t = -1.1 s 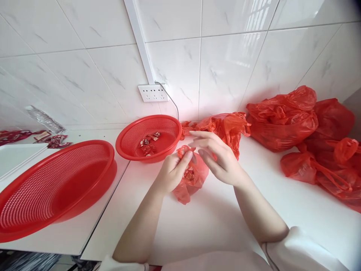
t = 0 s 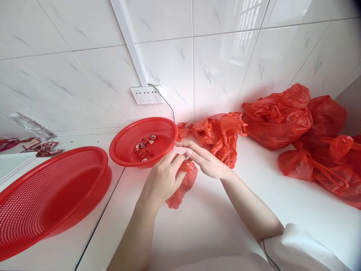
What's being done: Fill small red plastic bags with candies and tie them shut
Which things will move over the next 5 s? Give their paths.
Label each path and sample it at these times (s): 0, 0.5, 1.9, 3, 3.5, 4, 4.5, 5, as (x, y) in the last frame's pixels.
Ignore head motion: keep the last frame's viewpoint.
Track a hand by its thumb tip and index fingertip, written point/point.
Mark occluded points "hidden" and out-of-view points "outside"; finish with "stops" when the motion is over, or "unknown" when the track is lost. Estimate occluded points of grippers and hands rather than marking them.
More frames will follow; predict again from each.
small red plastic bag: (183, 183) (196, 183) (195, 176) outside hidden hidden hidden hidden
left hand: (182, 166)/(189, 165) (180, 163)/(187, 164) (160, 150)/(164, 152) (177, 160)/(178, 161) (177, 160)/(179, 162) (176, 162)/(178, 163) (179, 165)/(181, 166) (197, 165)/(190, 145)
right hand: (188, 151)/(177, 147) (186, 158)/(180, 154) (216, 135)/(230, 146) outside (285, 124)/(283, 124) (230, 130)/(243, 117) (222, 143)/(227, 138) (233, 124)/(229, 121)

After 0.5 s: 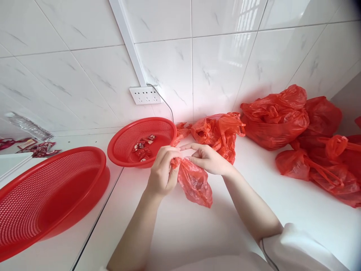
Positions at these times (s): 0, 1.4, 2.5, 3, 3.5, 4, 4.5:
small red plastic bag: (195, 183) (194, 176) outside hidden hidden hidden hidden
left hand: (179, 163)/(185, 164) (159, 150)/(163, 152) (176, 160)/(177, 161) (176, 160)/(177, 162) (175, 162)/(177, 163) (178, 165)/(180, 166) (196, 165)/(189, 145)
right hand: (185, 158)/(179, 154) (214, 135)/(228, 146) outside (283, 124)/(280, 124) (228, 130)/(242, 117) (221, 143)/(226, 139) (231, 124)/(228, 121)

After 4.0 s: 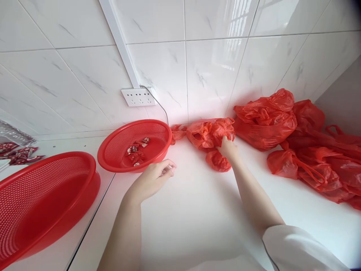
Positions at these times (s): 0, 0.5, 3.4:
bunch of empty red plastic bags: (211, 138) (213, 133) (224, 139)
left hand: (173, 169)/(176, 170) (192, 169)/(184, 149) unknown
right hand: (216, 146)/(220, 141) (226, 127)/(223, 124) (214, 151)/(211, 148)

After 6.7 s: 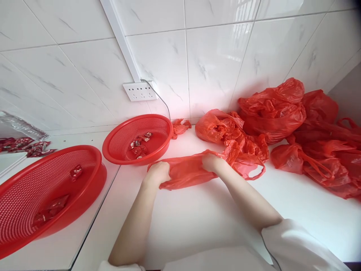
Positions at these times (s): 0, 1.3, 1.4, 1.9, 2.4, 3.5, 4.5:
red plastic colander basket: (138, 139) (138, 139) (138, 139) (142, 134) (160, 117) (148, 118) (166, 118)
small red plastic bag: (187, 171) (164, 184) stops
bunch of wrapped candies: (140, 145) (140, 145) (140, 145) (139, 133) (164, 147) (165, 145) (170, 149)
left hand: (168, 178)/(168, 176) (130, 151)/(118, 156) (127, 155)/(120, 167) (122, 156)/(123, 155) (137, 149)/(136, 146) (131, 150)/(128, 140) (143, 150)/(143, 144)

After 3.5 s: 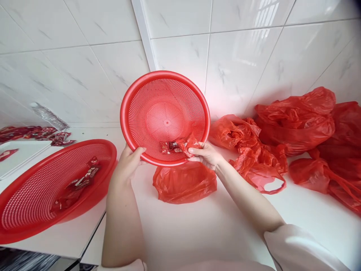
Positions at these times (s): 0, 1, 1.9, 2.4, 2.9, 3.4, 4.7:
red plastic colander basket: (165, 118) (184, 119) (167, 116) (182, 122) (179, 119) (187, 120) (185, 120)
bunch of wrapped candies: (182, 146) (185, 151) (184, 153) (187, 154) (186, 155) (187, 153) (185, 174)
left hand: (147, 148)/(144, 138) (159, 149)/(159, 143) (150, 146)/(148, 139) (157, 149)/(156, 143) (154, 148)/(153, 142) (159, 149)/(159, 142) (155, 147)/(155, 140)
right hand: (189, 151)/(187, 147) (182, 160)/(180, 147) (184, 161)/(176, 161) (188, 156)/(188, 151) (189, 160)/(187, 159) (188, 158)/(187, 148) (184, 168)/(179, 160)

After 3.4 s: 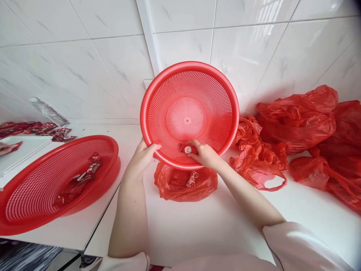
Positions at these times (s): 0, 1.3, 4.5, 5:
red plastic colander basket: (59, 184) (59, 184) hidden (168, 134)
red plastic colander basket: (190, 116) (188, 116) (67, 176) (67, 176)
bunch of wrapped candies: (188, 150) (186, 170) (191, 175) (191, 175)
right hand: (190, 154)/(188, 145) (185, 164)/(180, 156) (99, 160)/(108, 169) unknown

